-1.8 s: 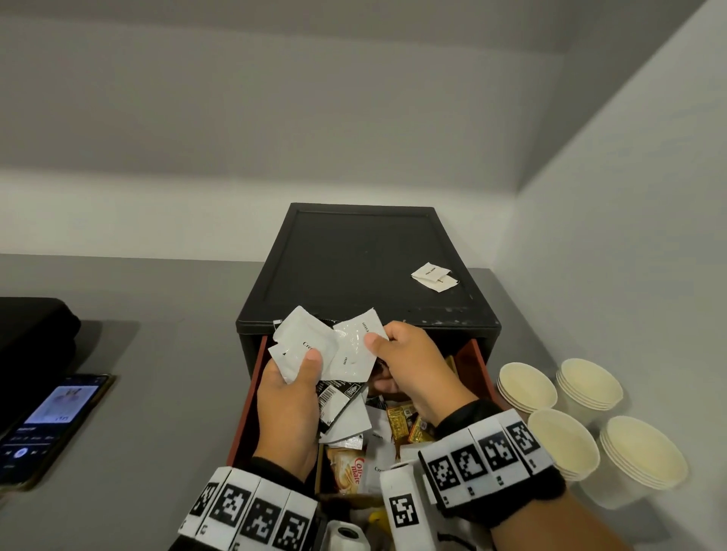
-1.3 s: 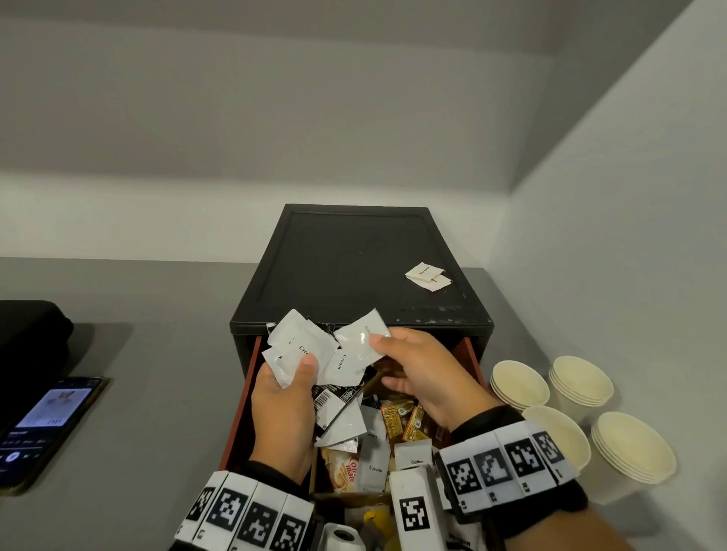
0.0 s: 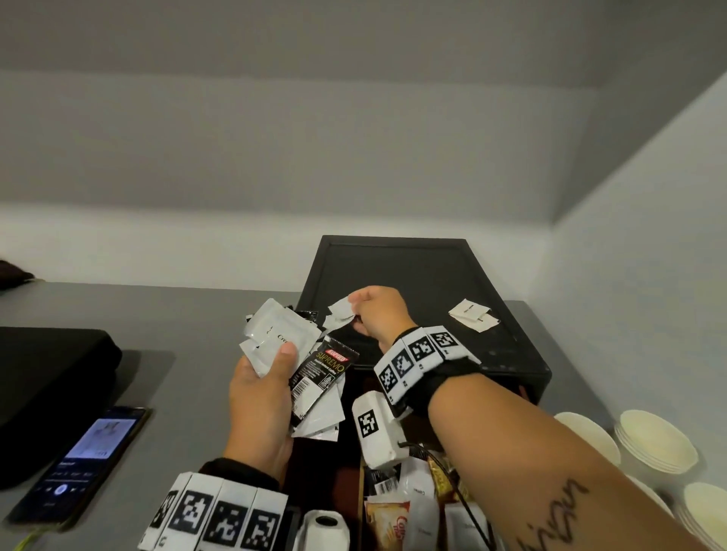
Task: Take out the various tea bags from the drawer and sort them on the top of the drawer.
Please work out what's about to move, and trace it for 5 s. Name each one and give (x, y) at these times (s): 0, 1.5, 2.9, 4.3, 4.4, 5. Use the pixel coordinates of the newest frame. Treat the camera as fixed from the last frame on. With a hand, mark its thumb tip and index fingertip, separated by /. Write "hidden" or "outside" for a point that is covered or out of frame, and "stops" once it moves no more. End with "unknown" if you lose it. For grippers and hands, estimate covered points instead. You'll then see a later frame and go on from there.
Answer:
bunch of black and white sachets: (290, 358) (408, 464) (398, 443) (342, 377) (344, 377) (351, 370)
white sachet: hidden (402, 405) (400, 391) (329, 339) (331, 338) (407, 307)
black Nescafe sachet: (318, 375) (429, 494) (410, 461) (353, 376) (355, 378) (365, 370)
white cream sachet: hidden (415, 546) (400, 517) (353, 415) (355, 415) (359, 412)
left hand: (290, 341)/(287, 331) (414, 436)/(413, 418) (388, 414)/(398, 410) (309, 325)/(339, 342) (313, 325)/(341, 341) (339, 345)/(346, 347)
right hand: (358, 306)/(344, 300) (419, 405)/(422, 413) (409, 376)/(409, 381) (323, 326)/(338, 325) (322, 341)/(340, 331) (418, 302)/(413, 307)

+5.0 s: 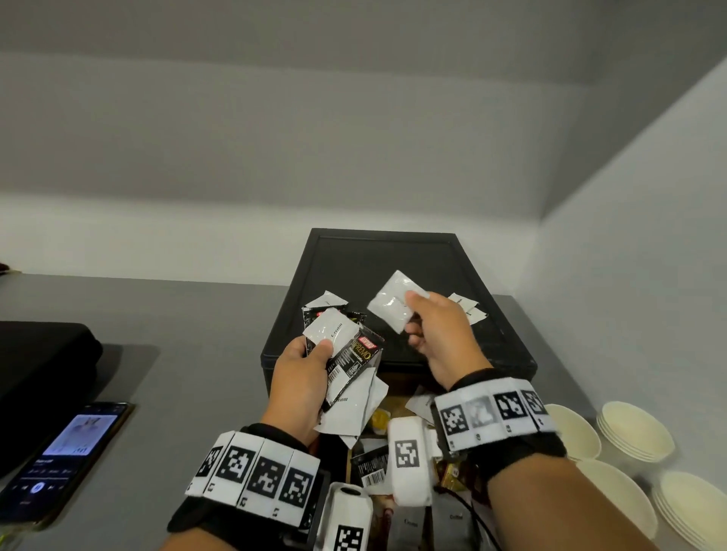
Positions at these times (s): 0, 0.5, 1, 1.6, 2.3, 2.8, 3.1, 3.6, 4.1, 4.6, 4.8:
bunch of black and white sachets: (338, 364) (337, 382) (356, 399) (318, 375) (293, 363) (289, 363) (278, 367) (298, 385) (315, 383) (311, 364) (302, 366)
white sachet: (395, 300) (453, 401) (432, 422) hidden hidden hidden hidden hidden hidden hidden hidden
white sachet: (331, 329) (325, 348) (344, 366) (338, 329) (322, 318) (326, 318) (329, 318) (390, 391) hidden hidden hidden
black Nescafe sachet: (352, 364) (346, 378) (363, 406) (338, 385) (311, 371) (306, 372) (293, 373) (310, 386) (336, 393) (363, 370) (362, 346)
white cream sachet: (346, 406) (346, 428) (361, 465) (332, 438) (304, 417) (301, 417) (289, 420) (309, 441) (343, 455) (356, 449) (354, 483)
left hand: (327, 339)/(334, 341) (324, 358)/(331, 358) (338, 376)/(347, 373) (310, 354)/(317, 352) (283, 345)/(289, 344) (280, 345)/(287, 344) (272, 349)/(278, 350) (294, 364)/(298, 368) (306, 367)/(310, 360) (308, 367)/(315, 364) (300, 366)/(305, 363)
right hand: (406, 295)/(402, 300) (464, 406)/(460, 396) (415, 364)/(406, 366) (343, 324)/(346, 316) (352, 324)/(343, 306) (317, 355)/(310, 329) (312, 358)/(309, 337) (395, 393)/(377, 384) (400, 379)/(386, 381) (386, 371)/(383, 371) (388, 351)/(383, 355)

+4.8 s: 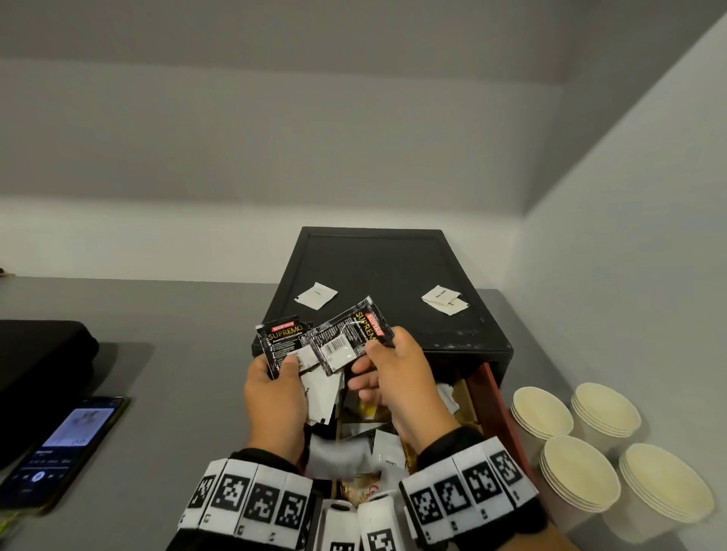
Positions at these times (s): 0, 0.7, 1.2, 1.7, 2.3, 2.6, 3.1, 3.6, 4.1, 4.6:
bunch of black and white sachets: (291, 352) (261, 331) (250, 313) (242, 328) (307, 349) (331, 344) (332, 346) (313, 351) (326, 352) (323, 352)
black Nescafe sachet: (349, 335) (338, 304) stops
white cream sachet: (338, 457) (338, 457) (338, 457) outside (393, 384) (420, 375) (432, 426) (422, 424) hidden hidden
white cream sachet: hidden hidden hidden hidden hidden hidden hidden hidden (342, 396) (383, 394)
left hand: (289, 353)/(293, 350) (256, 329)/(259, 326) (243, 316)/(245, 307) (236, 330)/(240, 322) (304, 350)/(309, 344) (328, 346)/(335, 340) (328, 346)/(334, 341) (309, 351)/(315, 345) (320, 352)/(328, 345) (320, 357)/(327, 349)
right hand: (371, 337)/(366, 340) (305, 391)/(300, 393) unknown

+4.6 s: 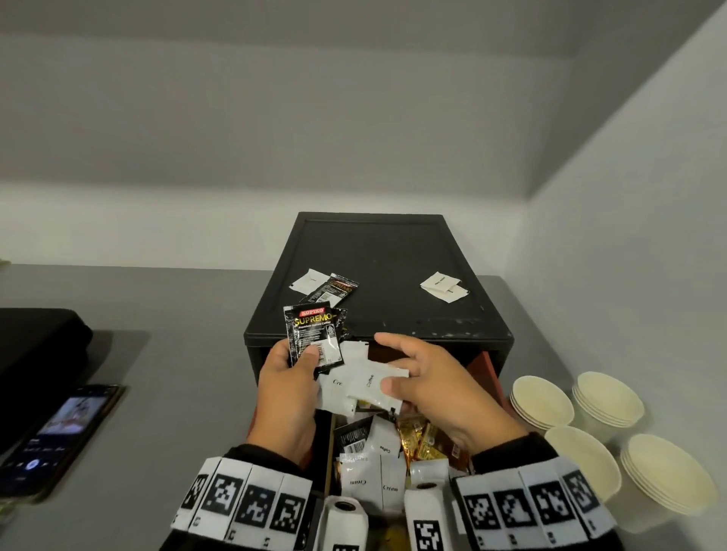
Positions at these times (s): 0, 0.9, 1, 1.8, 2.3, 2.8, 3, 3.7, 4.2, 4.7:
bunch of black and white sachets: (316, 341) (310, 344) (321, 345) (319, 345) (333, 348) (325, 340) (306, 330) (275, 303) (292, 290) (267, 286)
white cream sachet: (377, 384) (374, 396) (369, 403) (427, 388) hidden hidden hidden hidden hidden hidden
black Nescafe sachet with white sachets: hidden hidden hidden hidden (353, 350) (393, 327) (418, 328) (379, 325) (357, 348) (373, 317)
left hand: (313, 346)/(320, 338) (305, 349)/(312, 338) (318, 349)/(324, 337) (316, 350)/(311, 335) (347, 356)/(350, 340) (348, 371)/(335, 329) (332, 360)/(319, 318) (284, 320)/(287, 295) (292, 314)/(304, 292) (264, 299)/(237, 271)
right hand: (378, 385)/(367, 332) (372, 383)/(362, 388) (366, 387)/(356, 392) (435, 372)/(430, 377) (335, 339)/(353, 355) (386, 313)/(386, 311) (413, 315)/(429, 282) (364, 315)/(373, 273) (342, 343)/(336, 332) (360, 310)/(351, 298)

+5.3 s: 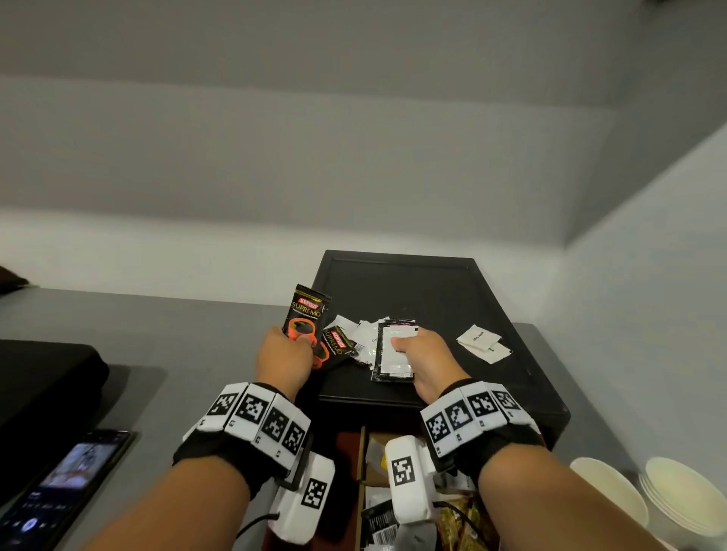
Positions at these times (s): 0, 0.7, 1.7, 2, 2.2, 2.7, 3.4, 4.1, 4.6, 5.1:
bunch of black and white sachets: (309, 326) (343, 335) (330, 321) stops
black Nescafe sachet with white sachets: (395, 350) (373, 340) (369, 314) (360, 333) stops
red Coffee-mate packet with white sachets: hidden hidden hidden hidden hidden hidden (443, 548) (494, 497) (486, 476) (445, 459)
white coffee sachet: hidden hidden hidden hidden hidden hidden hidden (425, 545) (403, 481) (395, 495)
left hand: (306, 337)/(302, 335) (341, 349)/(348, 341) (336, 368)/(312, 349) (337, 368)/(313, 357) (381, 400)/(359, 369) outside/(406, 525) outside/(421, 535) outside/(434, 508) (419, 492)/(396, 432) (417, 463)/(443, 473)
right hand: (386, 343)/(384, 333) (357, 366)/(384, 326) (329, 333)/(334, 304) (399, 340)/(399, 315) (472, 408)/(456, 382) (459, 540)/(455, 516) outside/(437, 521) (499, 515)/(486, 461) (449, 500)/(449, 461) (406, 506)/(414, 467)

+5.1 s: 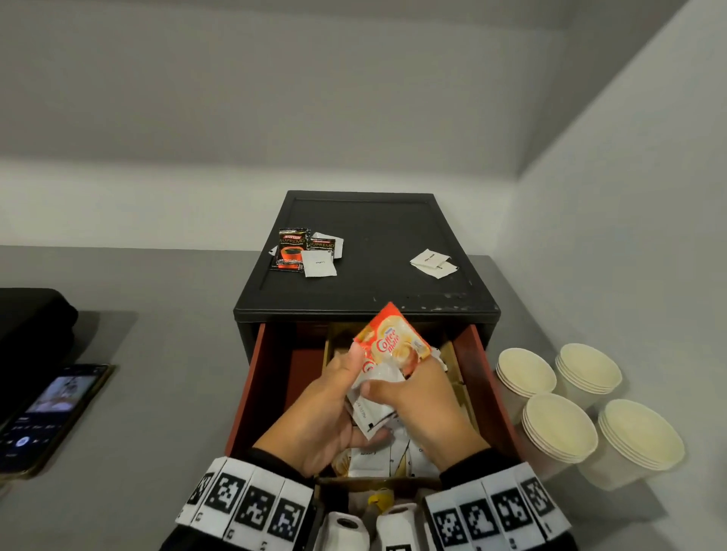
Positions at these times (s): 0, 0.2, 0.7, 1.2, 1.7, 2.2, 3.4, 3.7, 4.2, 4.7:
red Coffee-mate packet with white sachets: (389, 347) (366, 354) (325, 346) (305, 360) (345, 361) (341, 360) (322, 355) (322, 355) (316, 356) (330, 357)
white coffee sachet: (348, 379) (345, 384) (338, 396) (327, 405) (354, 442) (364, 445) (354, 433) (357, 434) (354, 432) (361, 440)
orange Coffee-mate packet: hidden hidden (337, 454) (374, 416) (351, 408) (346, 402) (334, 388) (335, 389) (338, 390) (377, 358)
white cream sachet: hidden hidden (373, 448) (413, 413) (389, 408) (386, 393) (375, 386) (376, 387) (406, 365) (423, 359)
left hand: (361, 345)/(389, 360) (378, 366)/(386, 357) (334, 354)/(340, 342) (317, 367)/(313, 359) (343, 365)/(366, 374) (369, 409)/(369, 378) (353, 396)/(351, 368) (354, 395)/(353, 367) (352, 390)/(345, 361) (369, 400)/(364, 369)
right hand: (357, 384)/(365, 357) (344, 395)/(362, 352) (366, 424)/(391, 384) (398, 404)/(397, 393) (374, 390)/(371, 383) (397, 363)/(379, 357) (385, 378)/(383, 376) (396, 365)/(393, 364) (389, 367)/(402, 350) (381, 370)/(373, 362)

